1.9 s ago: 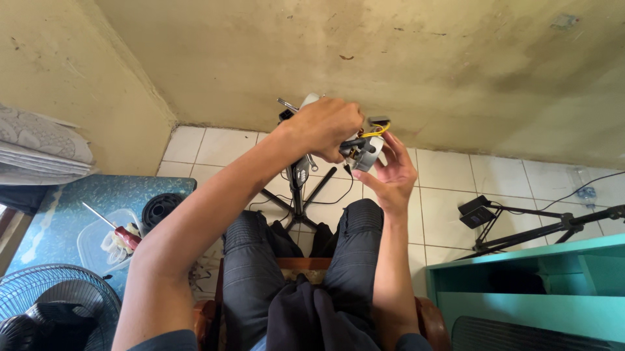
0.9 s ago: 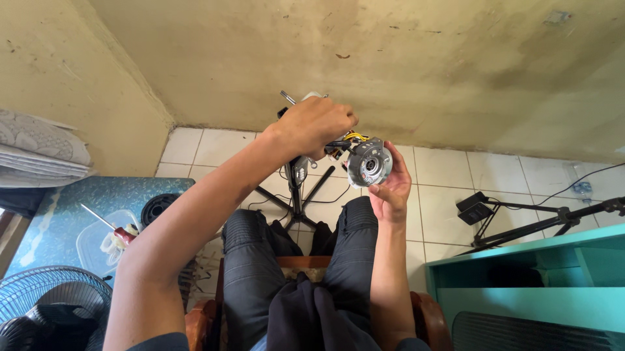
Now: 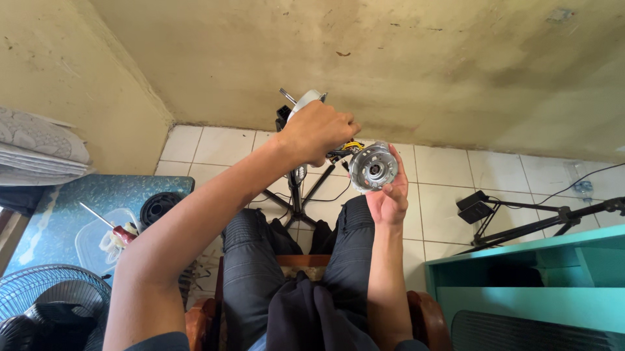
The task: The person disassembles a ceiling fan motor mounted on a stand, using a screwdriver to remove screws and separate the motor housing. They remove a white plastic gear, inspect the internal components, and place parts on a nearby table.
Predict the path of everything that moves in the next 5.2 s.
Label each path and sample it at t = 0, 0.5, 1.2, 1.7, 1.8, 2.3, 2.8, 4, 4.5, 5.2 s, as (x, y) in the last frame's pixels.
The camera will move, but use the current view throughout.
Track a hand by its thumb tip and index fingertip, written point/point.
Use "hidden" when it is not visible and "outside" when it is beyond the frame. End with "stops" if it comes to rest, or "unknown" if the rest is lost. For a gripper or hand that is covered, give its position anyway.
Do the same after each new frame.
copper-wound motor stator with yellow wires: (337, 151) (338, 157) (339, 167) (338, 174) (338, 176) (338, 184) (317, 158) (230, 92) (253, 101) (256, 107)
round silver motor end cover: (374, 168) (385, 169) (387, 167) (382, 180) (380, 181) (384, 192) (395, 183) (312, 168) (309, 153) (315, 146)
black fan stand with silver motor housing and rotor: (295, 168) (295, 168) (295, 168) (295, 168) (295, 168) (295, 168) (295, 168) (295, 168) (233, 132) (268, 135)
left hand: (315, 154)/(344, 132) (312, 158)/(350, 133) (314, 169)/(363, 149) (317, 176)/(363, 160) (317, 176)/(364, 159) (310, 191)/(361, 172) (292, 179)/(341, 131) (236, 115)/(220, 96) (263, 118)/(235, 91) (262, 123)/(241, 98)
right hand: (385, 188)/(388, 145) (408, 183)/(394, 146) (417, 159)/(382, 145) (407, 174)/(373, 156) (406, 177)/(372, 158) (410, 188)/(374, 167) (437, 182)/(387, 151) (301, 161)/(317, 141) (285, 148)/(308, 137) (297, 145)/(314, 126)

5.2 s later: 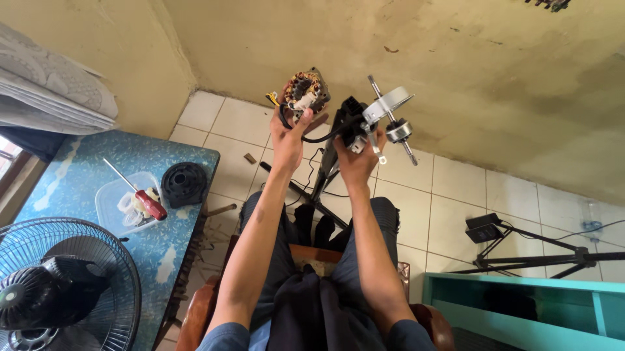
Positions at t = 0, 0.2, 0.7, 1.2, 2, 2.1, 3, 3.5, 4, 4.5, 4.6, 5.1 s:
copper-wound motor stator with yellow wires: (306, 93) (306, 93) (285, 98) (317, 131) (324, 141) (324, 141) (335, 149) (333, 158) (310, 158) (319, 120) (323, 116) (339, 119)
round silver motor end cover: (356, 143) (360, 143) (355, 152) (363, 189) (345, 182) (345, 182) (349, 190) (354, 189) (351, 197) (378, 193) (380, 193) (384, 189)
black fan stand with silver motor housing and rotor: (339, 135) (343, 136) (331, 147) (335, 145) stops
left hand: (311, 111)/(291, 81) (314, 114)/(287, 83) (294, 121)/(263, 88) (330, 160)/(291, 113) (326, 173)/(301, 117) (327, 172)/(302, 116) (330, 184)/(311, 120) (329, 202)/(305, 124) (298, 162)/(295, 133) (305, 114)/(311, 111) (309, 110)/(317, 112) (333, 104)/(330, 113)
right hand: (337, 139)/(359, 122) (341, 142)/(357, 125) (334, 159)/(345, 148) (347, 183)/(352, 159) (357, 149)/(342, 154) (357, 150)/(339, 152) (359, 163)/(344, 153) (359, 169)/(355, 152) (346, 182)/(341, 161) (375, 175)/(370, 161) (377, 174)/(372, 161) (382, 171)/(376, 159)

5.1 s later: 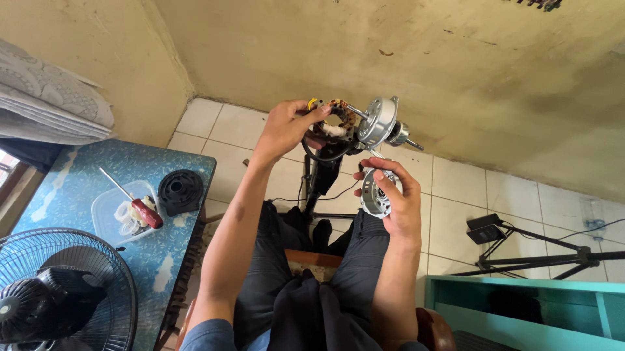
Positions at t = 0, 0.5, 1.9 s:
copper-wound motor stator with yellow wires: (333, 122) (333, 127) (316, 128)
left hand: (326, 107)/(325, 116) (324, 111)/(329, 119) (308, 129)/(316, 121)

